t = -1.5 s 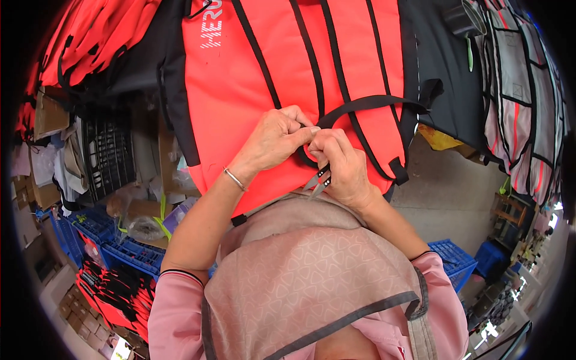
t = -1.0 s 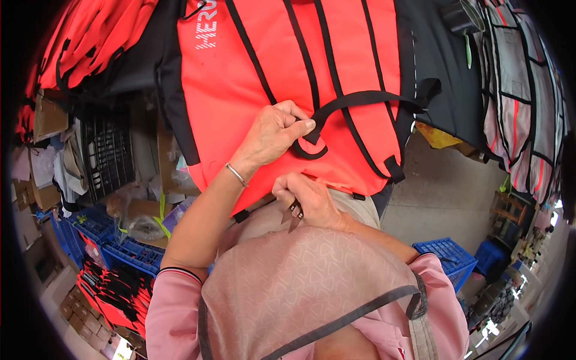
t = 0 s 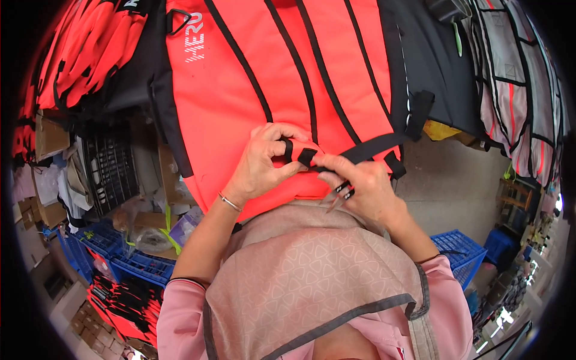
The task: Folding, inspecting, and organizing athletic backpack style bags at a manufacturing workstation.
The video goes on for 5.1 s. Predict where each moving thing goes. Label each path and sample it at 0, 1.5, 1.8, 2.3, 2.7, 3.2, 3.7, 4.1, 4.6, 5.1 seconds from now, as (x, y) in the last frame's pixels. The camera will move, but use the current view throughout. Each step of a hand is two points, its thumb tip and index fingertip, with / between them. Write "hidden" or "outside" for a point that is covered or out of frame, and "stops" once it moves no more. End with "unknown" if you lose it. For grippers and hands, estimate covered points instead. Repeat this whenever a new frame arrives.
thread snips with orange cord: (340, 193) (302, 133) (300, 133) (328, 134) (313, 159) (310, 157) (311, 155) (311, 154) (312, 152) (311, 184)
left hand: (300, 168)/(302, 157) (300, 169)/(280, 160) (294, 174)/(283, 155) (293, 148)/(286, 134) (295, 143)/(288, 131) (298, 142)/(290, 130) stops
right hand: (322, 178)/(320, 160) (310, 129)/(310, 125) (306, 131)/(305, 126) (324, 150)/(325, 112) (324, 164)/(318, 151) (322, 157)/(320, 153) (324, 161)/(320, 155) (320, 169)/(321, 162) (327, 161)/(327, 149) (320, 174)/(312, 164)

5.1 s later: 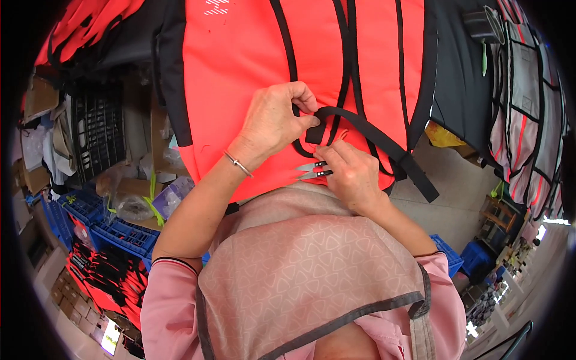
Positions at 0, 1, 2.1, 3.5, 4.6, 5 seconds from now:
thread snips with orange cord: (315, 170) (310, 146) (322, 144) hidden (325, 138) (318, 174)
right hand: (326, 161)/(320, 150) (312, 157)/(311, 147) (338, 151)/(336, 135) (337, 151)/(334, 144) (340, 146)/(342, 138) (326, 167)/(317, 150)

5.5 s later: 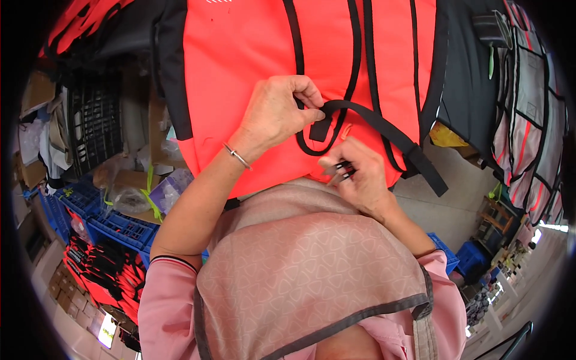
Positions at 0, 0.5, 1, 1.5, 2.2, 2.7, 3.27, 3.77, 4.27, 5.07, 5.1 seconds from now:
neon red and black backpack: (310, 52) (310, 54) (311, 53) (309, 52) (308, 58) (310, 49) (304, 42) (304, 42) (308, 44) stops
thread snips with orange cord: (343, 170) (331, 171) (322, 174) (319, 189) (469, 156) (354, 113) outside outside (446, 9) (453, 17) (453, 17)
green and white toothbrush: (491, 62) (491, 62) (491, 62) (491, 62) (491, 62) (491, 62) (491, 62) (491, 62) (491, 62) (514, 84) (514, 78)
left hand: (318, 117)/(314, 106) (318, 117)/(314, 106) (320, 116)/(315, 106) (318, 113)/(315, 103) (300, 189)/(320, 175) (213, 166)/(216, 142) (250, 38)/outside (204, 17)/(216, 2) outside (371, 21)/outside (381, 15)/outside
right hand: (321, 165)/(327, 159) (327, 155)/(326, 143) (321, 154)/(318, 142) (309, 176)/(311, 167) (440, 135)/(435, 139) (343, 107)/(344, 104) outside outside (451, 21)/(452, 19) (500, 97)/(498, 96) (500, 93)/(498, 90)

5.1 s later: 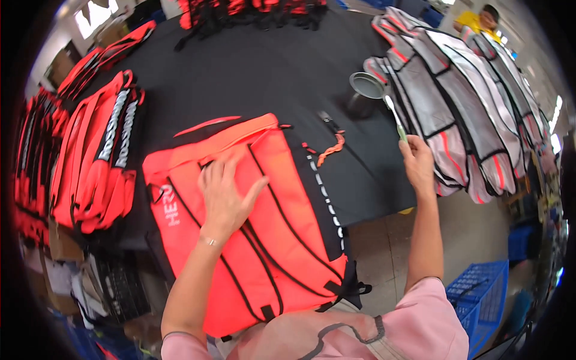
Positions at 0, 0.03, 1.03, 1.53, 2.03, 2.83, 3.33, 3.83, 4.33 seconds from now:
green and white toothbrush: (398, 122) (390, 122) (251, 146) (245, 150) (235, 155) (368, 72) (384, 80) (382, 97) (249, 136)
left hand: (261, 195)/(234, 158) (265, 186)/(237, 150) (285, 213)/(267, 177) (283, 214)/(266, 178) (283, 215)/(266, 180) (280, 216)/(261, 181) (280, 213)/(261, 179) (284, 211)/(264, 176) (286, 215)/(265, 179)
right hand: (401, 143)/(400, 142) (395, 142)/(394, 141) (279, 138)/(277, 139) (282, 140)/(280, 142) (267, 147)/(264, 147) (387, 82)/(387, 82) (399, 92)/(398, 91) (395, 102)/(396, 102) (289, 133)/(284, 127)

